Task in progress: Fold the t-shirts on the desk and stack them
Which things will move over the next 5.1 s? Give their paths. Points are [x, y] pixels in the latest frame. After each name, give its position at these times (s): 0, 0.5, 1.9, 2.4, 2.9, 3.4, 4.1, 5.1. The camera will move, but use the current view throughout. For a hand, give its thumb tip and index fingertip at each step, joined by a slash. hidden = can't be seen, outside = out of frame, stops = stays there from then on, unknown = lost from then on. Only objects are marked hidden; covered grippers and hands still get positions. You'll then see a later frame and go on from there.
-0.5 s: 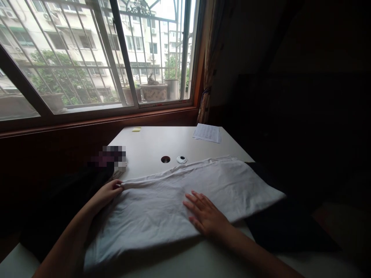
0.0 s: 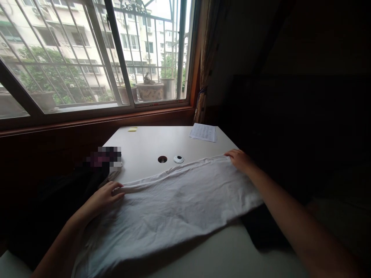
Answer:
left hand: [125, 194]/[124, 189] [128, 189]/[126, 192] [121, 184]/[120, 184] [122, 183]/[119, 186] [118, 187]/[123, 177] [174, 190]/[174, 177] [158, 188]/[157, 175] [156, 188]/[156, 175]
right hand: [229, 156]/[223, 156] [228, 159]/[228, 159] [227, 150]/[228, 151] [225, 153]/[228, 154] [228, 153]/[229, 154] [223, 153]/[223, 155] [226, 158]/[222, 154] [252, 178]/[260, 184]

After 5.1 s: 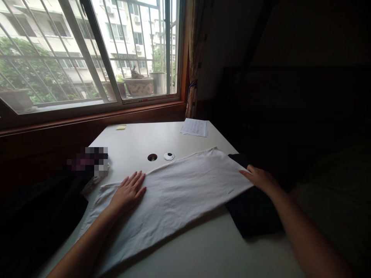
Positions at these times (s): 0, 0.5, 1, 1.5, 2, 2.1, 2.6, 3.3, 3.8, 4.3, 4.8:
left hand: [145, 188]/[145, 175] [145, 188]/[146, 175] [145, 188]/[145, 175] [142, 188]/[141, 175] [119, 186]/[120, 176] [115, 186]/[118, 177] [113, 185]/[115, 182] [112, 187]/[112, 185] [106, 190]/[105, 186] [105, 189]/[103, 189] [105, 186]/[106, 186]
right hand: [241, 171]/[248, 176] [232, 170]/[229, 161] [213, 188]/[211, 174] [234, 177]/[234, 167] [235, 177]/[235, 167] [236, 176]/[235, 168] [242, 175]/[237, 170] [249, 174]/[249, 172] [249, 174]/[250, 174] stops

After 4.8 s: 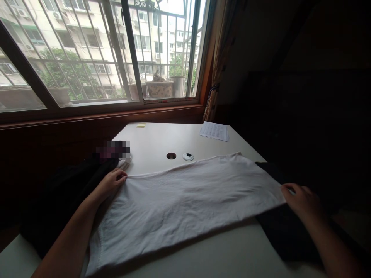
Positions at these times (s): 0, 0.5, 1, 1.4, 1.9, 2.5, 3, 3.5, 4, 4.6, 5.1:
white t-shirt: [184, 199] [184, 199] [183, 199] [182, 199] [182, 199] [184, 200] [191, 196] [193, 198] [192, 198] [189, 205] [192, 214]
left hand: [128, 177]/[127, 177] [136, 180]/[137, 178] [134, 177]/[133, 179] [133, 177]/[131, 179] [133, 178]/[131, 179] [130, 177]/[129, 173] [175, 223]/[178, 197] [145, 223]/[144, 200] [141, 224]/[140, 202] [126, 233]/[128, 209] [118, 228]/[123, 209]

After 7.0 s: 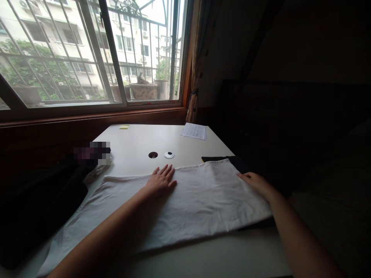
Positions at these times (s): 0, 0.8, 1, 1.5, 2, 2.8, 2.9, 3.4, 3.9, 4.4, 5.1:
white t-shirt: [169, 206] [172, 206] [172, 206] [165, 208] [129, 225] [154, 208] [155, 208] [155, 211] [156, 211] [157, 211] [155, 214]
left hand: [177, 181]/[175, 169] [137, 178]/[138, 167] [120, 179]/[121, 168] [117, 180]/[121, 171] [116, 180]/[120, 171] [119, 187]/[121, 184] [120, 189]/[120, 187] [125, 187]/[131, 178] [136, 182]/[135, 182] [140, 179]/[141, 174] [138, 177]/[138, 170]

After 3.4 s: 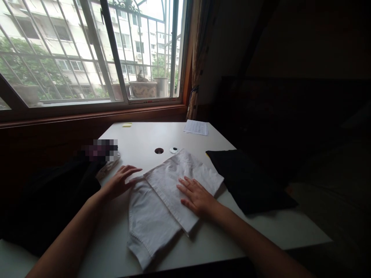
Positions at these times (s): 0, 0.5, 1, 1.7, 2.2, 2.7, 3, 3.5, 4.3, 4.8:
white t-shirt: [168, 201] [170, 201] [170, 200] [170, 202] [169, 201] [167, 199] [164, 200] [163, 200] [161, 206] [162, 206]
left hand: [138, 180]/[142, 172] [147, 175]/[146, 176] [151, 173]/[151, 169] [150, 171]/[148, 165] [149, 162]/[146, 157] [131, 167]/[130, 159] [125, 184]/[126, 176] [119, 177]/[120, 168] [163, 187]/[165, 173] [144, 179]/[144, 169]
right hand: [182, 202]/[176, 187] [191, 238]/[187, 222] [192, 224]/[192, 225] [196, 209]/[194, 209] [198, 199]/[199, 200] [172, 230]/[169, 232] [156, 260]/[161, 259] [152, 264]/[154, 260] [174, 195]/[172, 179] [191, 187]/[191, 174]

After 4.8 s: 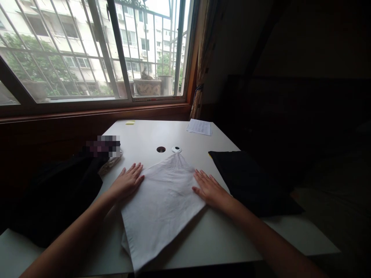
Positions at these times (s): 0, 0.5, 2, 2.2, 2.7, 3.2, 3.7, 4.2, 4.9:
white t-shirt: [162, 205] [161, 203] [159, 204] [163, 202] [161, 202] [161, 202] [162, 204] [173, 197] [176, 198]
left hand: [144, 177]/[145, 167] [143, 176]/[143, 167] [142, 176]/[142, 168] [141, 176]/[142, 168] [142, 176]/[142, 168] [142, 176]/[142, 168] [142, 176]/[142, 169] [145, 183]/[147, 173] [151, 187]/[151, 170]
right hand: [192, 187]/[192, 174] [158, 180]/[157, 166] [161, 202]/[160, 183] [138, 238]/[136, 208] outside/[111, 274] [183, 198]/[181, 181] [204, 185]/[207, 183] [205, 168]/[207, 169] [199, 197]/[199, 184]

